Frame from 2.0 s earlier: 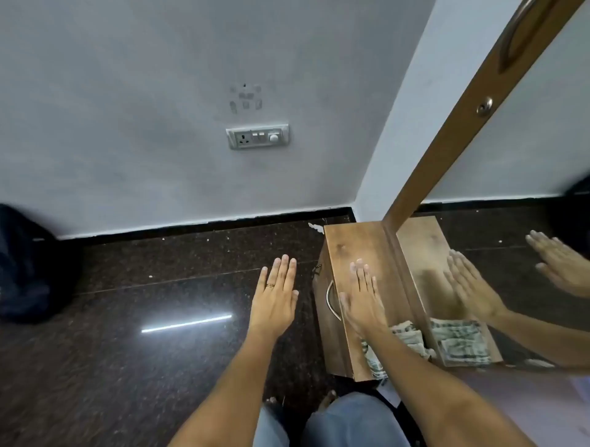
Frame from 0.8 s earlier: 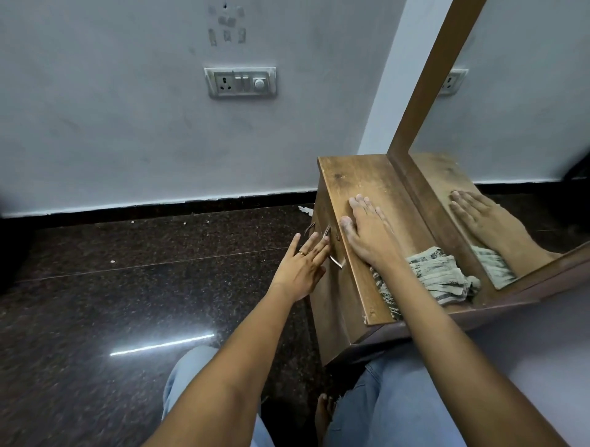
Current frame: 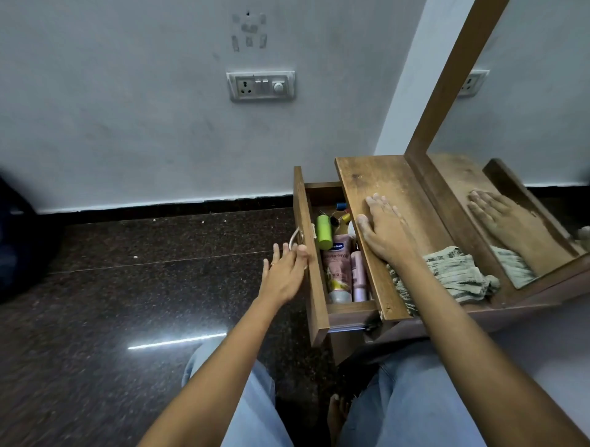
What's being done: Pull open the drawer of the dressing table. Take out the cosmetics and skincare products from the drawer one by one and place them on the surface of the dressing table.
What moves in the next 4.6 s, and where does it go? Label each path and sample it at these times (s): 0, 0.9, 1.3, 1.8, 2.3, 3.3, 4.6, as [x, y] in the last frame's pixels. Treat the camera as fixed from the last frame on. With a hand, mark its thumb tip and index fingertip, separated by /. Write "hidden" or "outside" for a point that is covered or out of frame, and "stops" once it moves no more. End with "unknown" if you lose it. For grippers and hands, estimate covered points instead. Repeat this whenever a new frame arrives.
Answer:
wooden drawer: [339, 261] [316, 257] [304, 259] stops
lime green bottle: [324, 232] [324, 232] [324, 232] [324, 232] [324, 232] [269, 216] [402, 151]
left hand: [303, 245]/[294, 239] [266, 245]/[235, 228] [242, 246]/[219, 225] [239, 247]/[224, 225] [240, 251]/[232, 227] [242, 249]/[235, 226] [254, 248]/[238, 225]
right hand: [363, 214]/[368, 195] [361, 215]/[368, 195] [362, 214]/[369, 195] [361, 215]/[368, 196] [276, 239]/[269, 233] [269, 214]/[272, 203] [411, 134]/[410, 131]

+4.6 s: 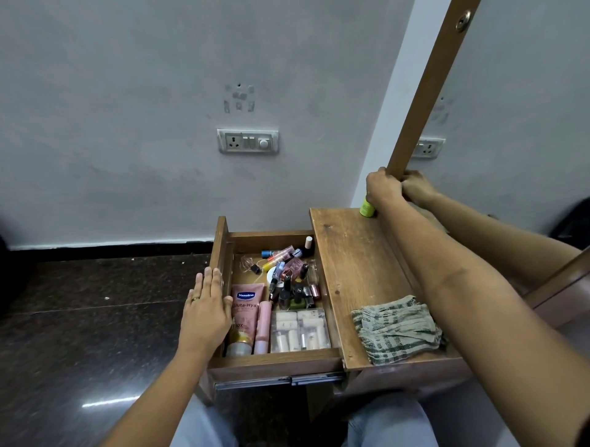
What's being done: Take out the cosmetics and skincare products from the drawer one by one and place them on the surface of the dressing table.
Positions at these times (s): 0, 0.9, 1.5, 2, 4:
pink bottle with pale cap: [263, 327] [263, 327] [251, 333] [287, 286] [380, 207]
right hand: [376, 191]/[376, 188] [255, 310]/[254, 287] [257, 332]/[256, 315] [295, 275]/[298, 278] [370, 225]/[380, 224]

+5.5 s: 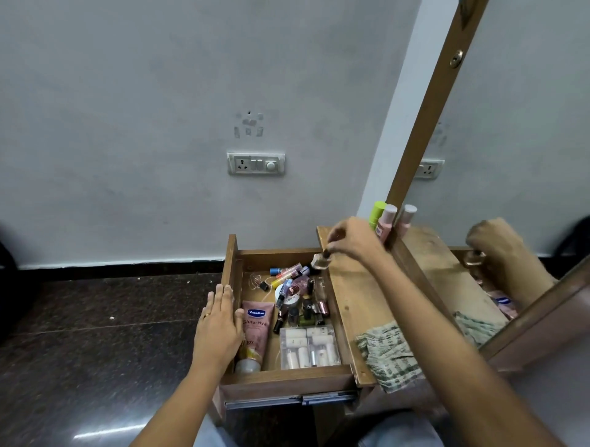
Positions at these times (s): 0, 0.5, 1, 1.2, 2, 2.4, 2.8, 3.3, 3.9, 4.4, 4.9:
square beige nail polish with black cap: [321, 260] [387, 247] stops
green nail polish with black cap: [307, 319] [307, 319] [307, 319] [307, 319] [305, 318] [316, 288] [384, 255] [391, 259] stops
round glass nail polish with dark cap: [294, 315] [294, 315] [294, 315] [294, 315] [294, 315] [294, 315] [294, 315] [294, 315] [294, 315] [290, 312] [306, 285]
right hand: [330, 251]/[328, 245] [392, 229]/[395, 220] [397, 228]/[398, 223] [397, 227]/[397, 221] [311, 299]/[301, 296] [323, 275]/[319, 268] [394, 243]/[384, 237] [401, 238]/[399, 236] [346, 258]/[344, 247] [295, 317]/[285, 306] [299, 296]/[294, 285]

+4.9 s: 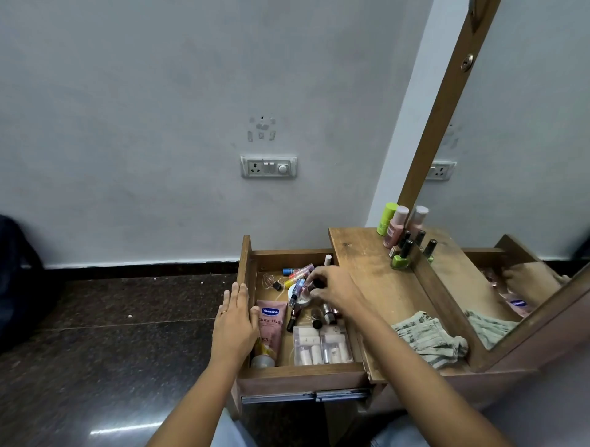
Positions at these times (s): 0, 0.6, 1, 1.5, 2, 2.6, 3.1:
round glass nail polish with dark cap: [319, 284] [411, 265] stops
pink perfume bottle: [312, 285] [312, 285] [312, 285] [312, 285] hidden hidden [314, 263]
right hand: [312, 295]/[307, 283] [407, 268]/[413, 258] [408, 267]/[417, 261] [411, 266]/[417, 260] [306, 305]/[297, 289] [310, 287]/[302, 274] [316, 254]/[315, 245]

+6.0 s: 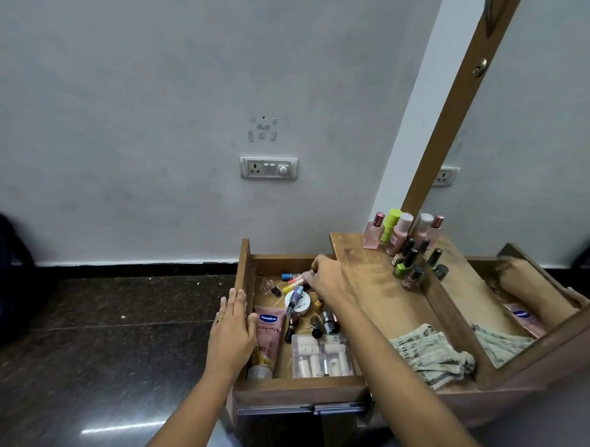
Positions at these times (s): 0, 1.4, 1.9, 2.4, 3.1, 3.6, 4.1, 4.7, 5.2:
yellow nail polish with black cap: [319, 301] [375, 248] [373, 249] [374, 249] stops
glitter nail polish with dark cap: [316, 328] [316, 328] [316, 328] [316, 328] [314, 325] [313, 315] [316, 277] [382, 249] hidden
right hand: [307, 273]/[314, 270] [380, 229]/[382, 229] [395, 224]/[395, 225] [348, 232]/[346, 226] [314, 340]/[316, 321] [313, 320]/[306, 310] [311, 289]/[309, 278] [396, 247]/[391, 241] unknown

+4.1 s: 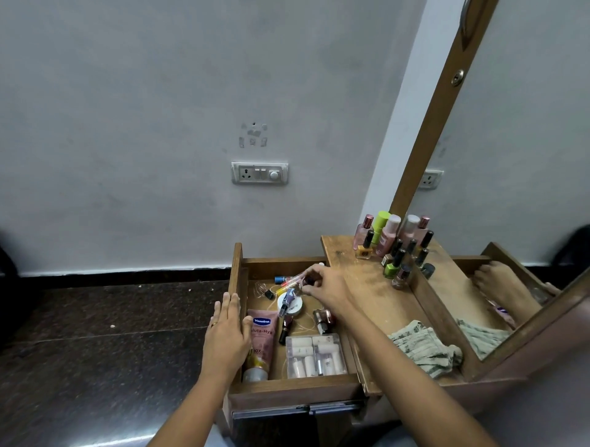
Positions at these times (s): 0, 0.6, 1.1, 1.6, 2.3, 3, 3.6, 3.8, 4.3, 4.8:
glitter nail polish with dark cap: [309, 279] [372, 251] hidden hidden [376, 257] [376, 257] [376, 257] [376, 257] [376, 257] hidden
silver nail polish bottle: [321, 322] [321, 322] [321, 322] [321, 322] [320, 297] [319, 269] [382, 259] [382, 260] [381, 268] hidden
right hand: [304, 291]/[302, 280] [386, 248]/[380, 242] unknown

